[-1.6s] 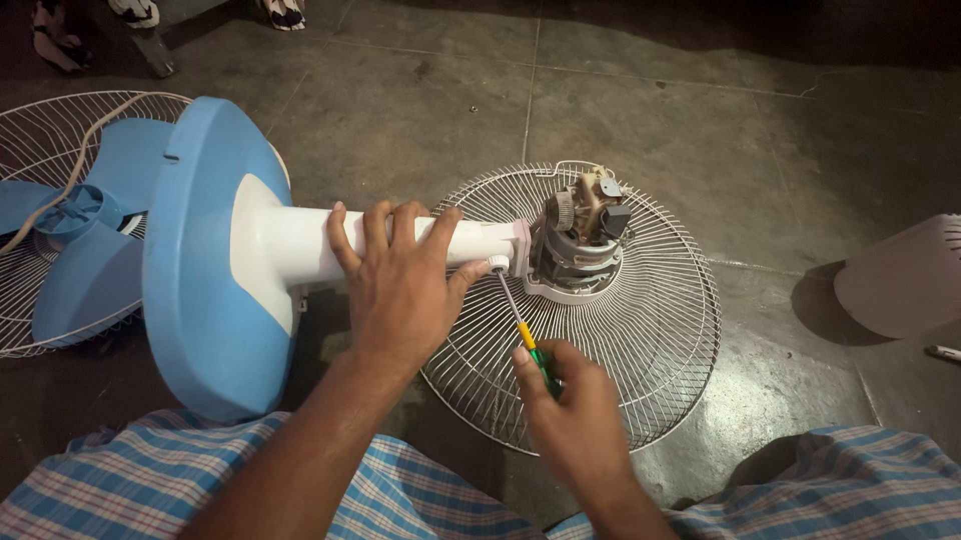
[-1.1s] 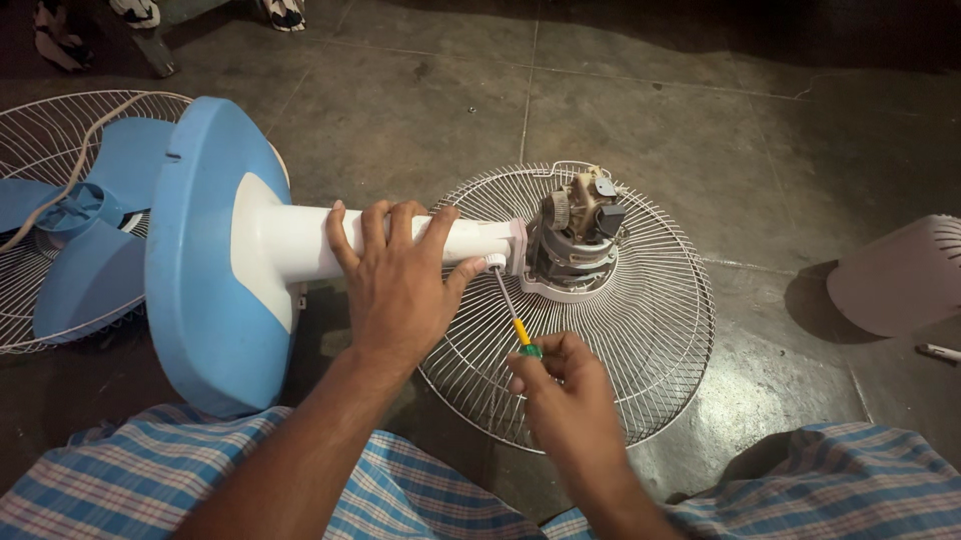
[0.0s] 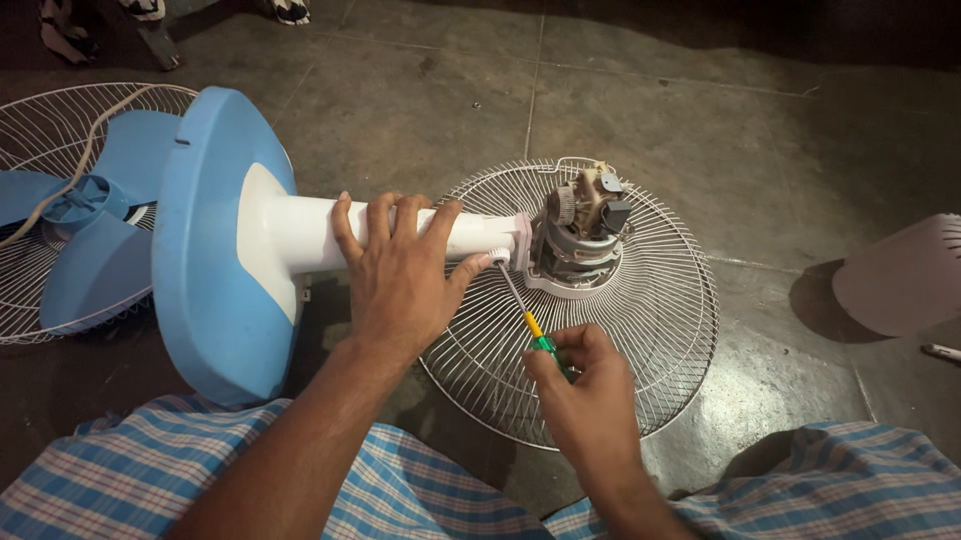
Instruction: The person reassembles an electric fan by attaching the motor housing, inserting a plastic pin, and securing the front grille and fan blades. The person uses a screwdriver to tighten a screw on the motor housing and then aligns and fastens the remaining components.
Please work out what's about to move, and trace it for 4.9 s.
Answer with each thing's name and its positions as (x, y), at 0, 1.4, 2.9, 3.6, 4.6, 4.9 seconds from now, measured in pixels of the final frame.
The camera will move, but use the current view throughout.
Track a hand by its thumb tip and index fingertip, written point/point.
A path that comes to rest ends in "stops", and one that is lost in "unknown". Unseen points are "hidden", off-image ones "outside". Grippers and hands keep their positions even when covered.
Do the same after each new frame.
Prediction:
right hand: (529, 349)/(546, 344) (535, 338)/(537, 343) (530, 334)/(551, 346) (535, 356)/(534, 378) (524, 348)/(518, 377) (525, 346)/(542, 353)

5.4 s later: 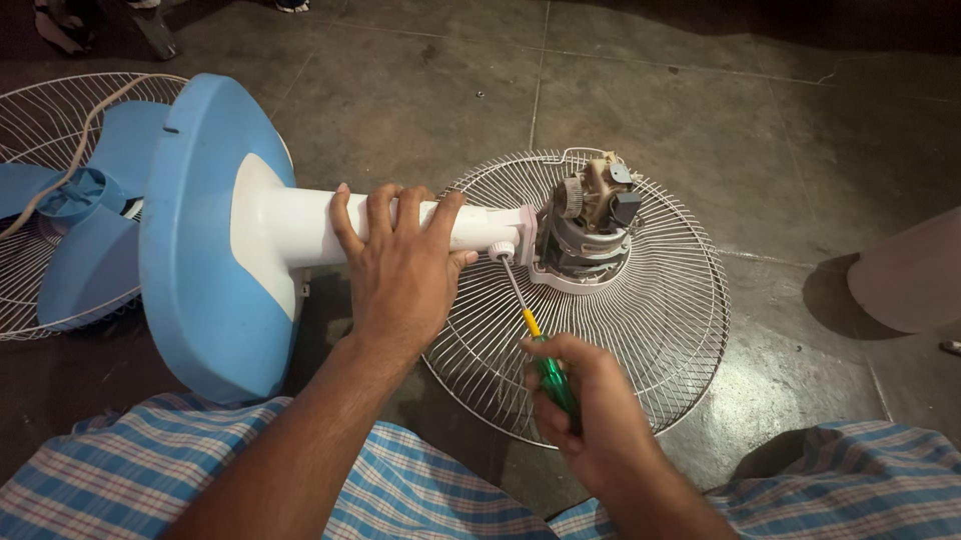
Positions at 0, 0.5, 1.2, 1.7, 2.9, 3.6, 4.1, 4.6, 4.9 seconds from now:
right hand: (529, 331)/(520, 359) (534, 341)/(550, 349) (533, 340)/(551, 335) (550, 336)/(538, 347) (533, 329)/(547, 329) (527, 339)/(550, 338) (542, 333)/(535, 356) (529, 337)/(543, 334) (528, 344)/(545, 359)

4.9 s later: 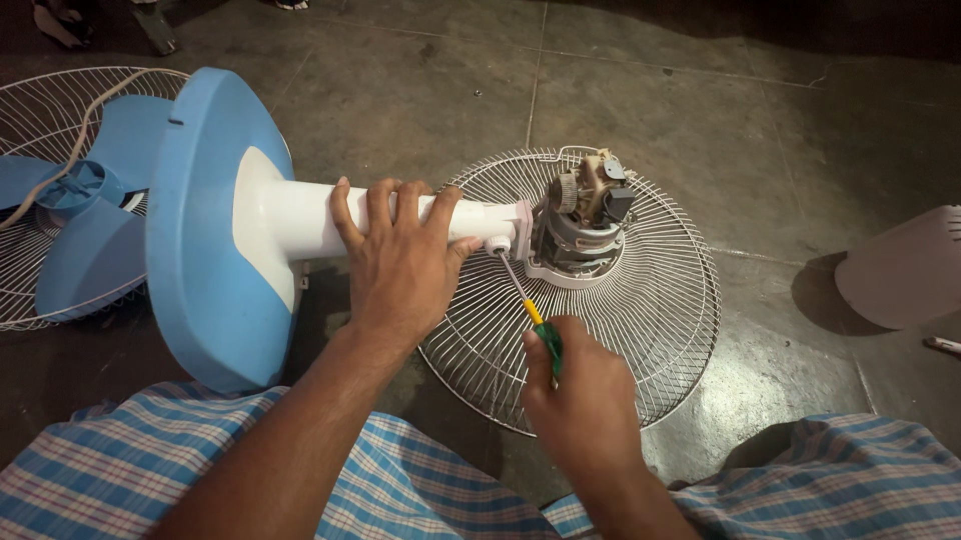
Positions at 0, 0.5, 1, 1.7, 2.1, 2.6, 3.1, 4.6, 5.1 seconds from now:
right hand: (532, 338)/(549, 352) (547, 338)/(551, 341) (529, 328)/(547, 331) (531, 333)/(555, 337) (541, 337)/(545, 354) (527, 326)/(548, 332) (525, 332)/(534, 341) (529, 314)/(523, 349) (528, 348)/(555, 337)

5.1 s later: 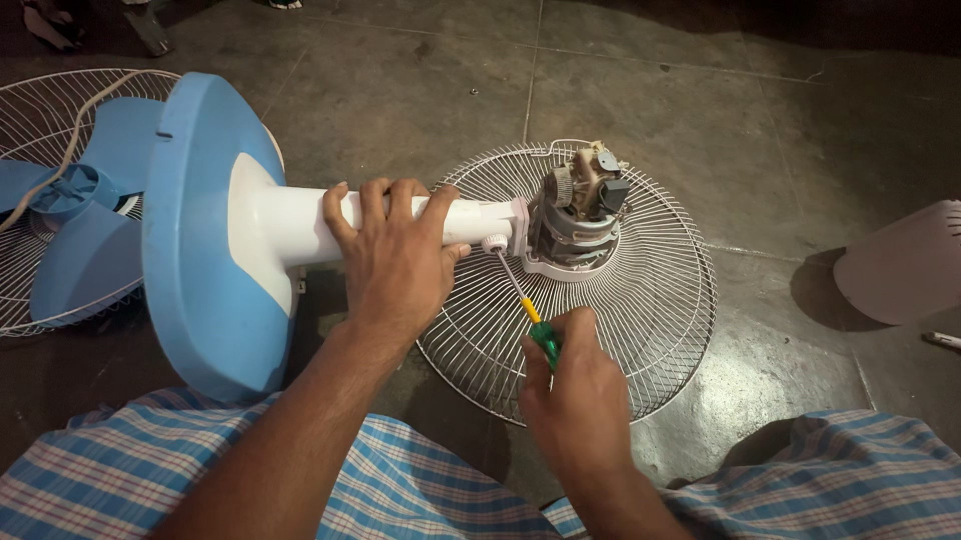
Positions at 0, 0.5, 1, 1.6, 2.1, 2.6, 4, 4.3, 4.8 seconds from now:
left hand: (465, 253)/(448, 193) (465, 251)/(449, 191) (465, 251)/(447, 193) (464, 249)/(449, 191) (465, 251)/(445, 194) (464, 250)/(446, 193) (490, 244)/(442, 195) stops
right hand: (527, 350)/(555, 338) (525, 346)/(543, 343) (525, 338)/(545, 334) (522, 334)/(550, 325) (546, 327)/(547, 345) (531, 329)/(554, 326) (532, 328)/(527, 346) (528, 332)/(530, 357) (514, 330)/(521, 346)

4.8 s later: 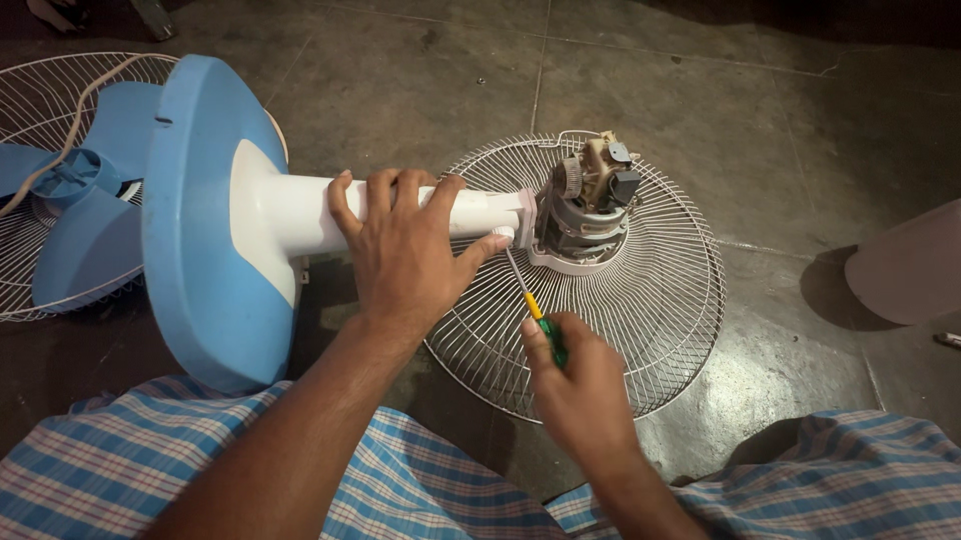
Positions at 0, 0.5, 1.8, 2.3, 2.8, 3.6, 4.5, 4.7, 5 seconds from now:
right hand: (526, 326)/(532, 342) (535, 329)/(534, 335) (531, 319)/(526, 339) (534, 343)/(542, 334) (525, 328)/(542, 329) (534, 335)/(558, 321) (522, 353)/(540, 349) (526, 335)/(515, 355) (518, 331)/(522, 356)

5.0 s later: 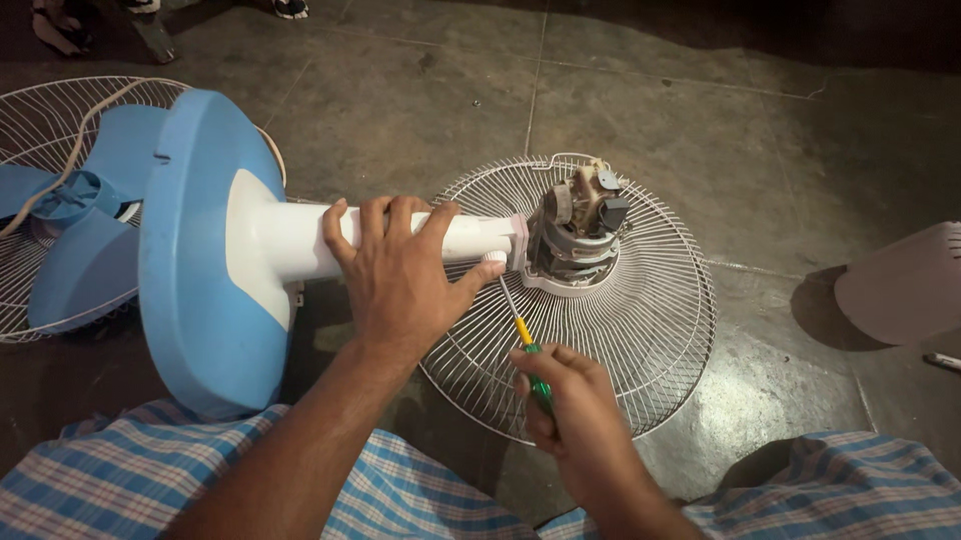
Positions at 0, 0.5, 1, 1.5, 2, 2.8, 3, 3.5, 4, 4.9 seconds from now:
left hand: (500, 266)/(449, 209) (499, 266)/(447, 211) (486, 271)/(448, 211) (497, 262)/(448, 207) (478, 254)/(450, 208) (476, 260)/(449, 207) (475, 259)/(448, 206) (473, 261)/(446, 208) (472, 261)/(449, 210) (488, 263)/(445, 209)
right hand: (515, 346)/(521, 371) (513, 340)/(528, 348) (527, 362)/(543, 353) (531, 355)/(535, 361) (519, 354)/(549, 358) (527, 352)/(548, 354) (520, 347)/(531, 358) (523, 343)/(538, 342) (539, 337)/(542, 361) (537, 351)/(535, 358)

